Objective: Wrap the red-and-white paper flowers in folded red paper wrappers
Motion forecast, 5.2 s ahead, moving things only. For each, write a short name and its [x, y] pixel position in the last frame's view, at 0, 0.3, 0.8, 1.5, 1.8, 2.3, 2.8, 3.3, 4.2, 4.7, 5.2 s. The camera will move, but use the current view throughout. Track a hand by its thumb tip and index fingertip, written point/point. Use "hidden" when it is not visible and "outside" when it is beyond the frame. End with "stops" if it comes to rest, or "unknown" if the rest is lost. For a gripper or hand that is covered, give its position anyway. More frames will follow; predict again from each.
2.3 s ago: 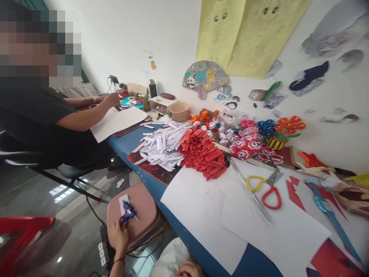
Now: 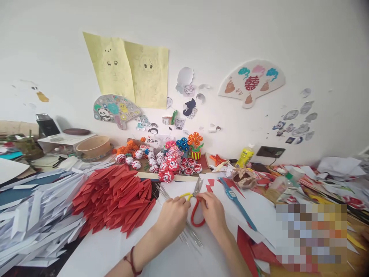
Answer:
white paper sheet: [193, 250] [193, 250] [193, 250] [193, 250] [193, 250] [193, 250] [196, 237] [195, 240] [195, 246] [190, 242] [188, 248]
left hand: [181, 208]/[186, 211] [179, 203]/[183, 205] [177, 195]/[183, 191] outside outside outside outside outside outside outside outside
right hand: [204, 200]/[196, 198] [204, 200]/[197, 199] [204, 200]/[198, 200] outside outside outside outside outside outside/[174, 273] outside/[181, 254] outside/[179, 262]

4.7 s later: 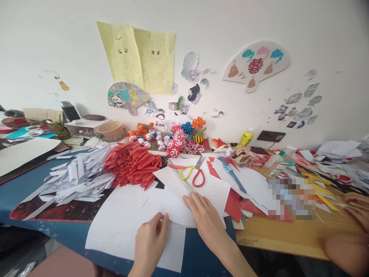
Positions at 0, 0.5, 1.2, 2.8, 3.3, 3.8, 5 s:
white paper sheet: [191, 192] [190, 195] [204, 192] stops
blue strap-shaped cutout: [231, 172] [231, 172] [231, 172] [231, 172] [228, 165] [234, 175] [231, 174]
right hand: [203, 212]/[185, 197] [201, 216]/[183, 201] [238, 218]/[234, 209] [242, 192]/[247, 190] [247, 188]/[243, 186] [235, 186]/[238, 175] [241, 190]/[236, 182]

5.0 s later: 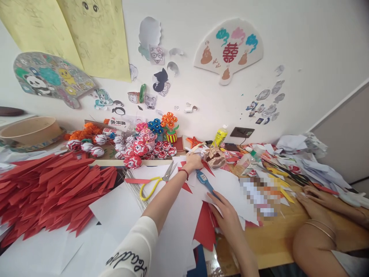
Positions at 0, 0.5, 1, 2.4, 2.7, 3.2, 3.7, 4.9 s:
blue strap-shaped cutout: [205, 182] [205, 182] [205, 183] [210, 190] [210, 190] [210, 190] [210, 190] [200, 174]
red plastic pack of colored paper: [252, 223] [252, 223] [252, 223] [252, 223] [253, 227] [247, 225] [240, 222] [289, 256]
left hand: [203, 164]/[200, 160] [203, 164]/[199, 162] [202, 161]/[203, 163] [219, 231]/[217, 238] [224, 226]/[222, 231] [237, 217]/[233, 217] [239, 214]/[237, 213] [224, 194]/[226, 197]
right hand: [214, 204]/[208, 194] [224, 196]/[220, 199] [214, 219]/[213, 203] [250, 248]/[249, 233] [247, 233]/[242, 227] [234, 225]/[238, 219] [234, 225]/[241, 216] [296, 272]/[303, 257]

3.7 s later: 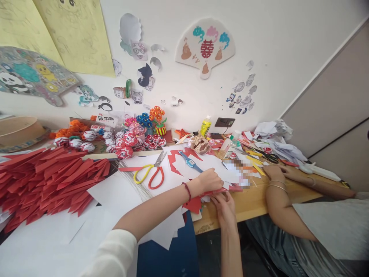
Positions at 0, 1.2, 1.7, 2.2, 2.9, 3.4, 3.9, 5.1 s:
white paper with curved edge: [208, 165] [208, 164] [200, 165] hidden hidden [138, 143] stops
blue strap-shaped cutout: [191, 163] [186, 157] [183, 157] hidden hidden hidden hidden hidden
red plastic pack of colored paper: [219, 191] [246, 199] [225, 191] [205, 182] [202, 163] [186, 162] [181, 173] [189, 175]
left hand: [218, 185]/[217, 185] [206, 172]/[209, 174] [205, 174]/[204, 178] [153, 155]/[156, 151] [144, 132]/[151, 130] [98, 160]/[122, 153] [163, 235]/[172, 207] [120, 111]/[120, 127]
right hand: [213, 191]/[219, 186] [245, 204]/[253, 197] unknown

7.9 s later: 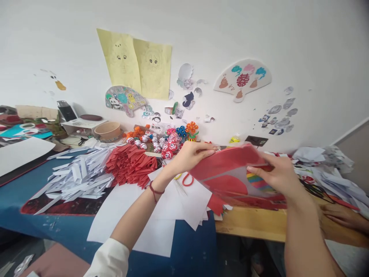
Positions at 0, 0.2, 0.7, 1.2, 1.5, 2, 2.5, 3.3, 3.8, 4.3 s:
red plastic pack of colored paper: [236, 177] [227, 175] [217, 178] [220, 181] [225, 182] [223, 181] [221, 183] stops
left hand: [215, 152]/[217, 155] [210, 157]/[210, 159] [206, 169]/[207, 169] [200, 171]/[204, 175] [199, 166]/[202, 169] [199, 169]/[201, 173] [202, 173]/[199, 179] [199, 171]/[195, 180] [203, 176]/[190, 181] [201, 175]/[191, 182]
right hand: [248, 166]/[247, 158] [240, 165]/[238, 157] [235, 173]/[234, 170] [237, 181]/[235, 172] [237, 182]/[236, 171] [232, 181]/[231, 167] [233, 185]/[230, 171] stops

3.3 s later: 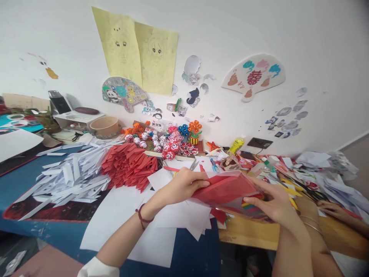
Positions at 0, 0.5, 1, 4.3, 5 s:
red plastic pack of colored paper: [232, 194] [232, 197] [232, 197] [254, 190] [235, 202]
red paper sheet: [212, 186] [213, 186] [214, 187] [178, 213] [179, 210]
left hand: [208, 182]/[204, 191] [214, 189]/[198, 192] [211, 188]/[199, 194] [144, 203]/[147, 192] [145, 203]/[149, 190]
right hand: [244, 194]/[240, 179] [244, 198]/[241, 182] [244, 198]/[240, 182] [270, 193]/[276, 197] [260, 212]/[259, 208]

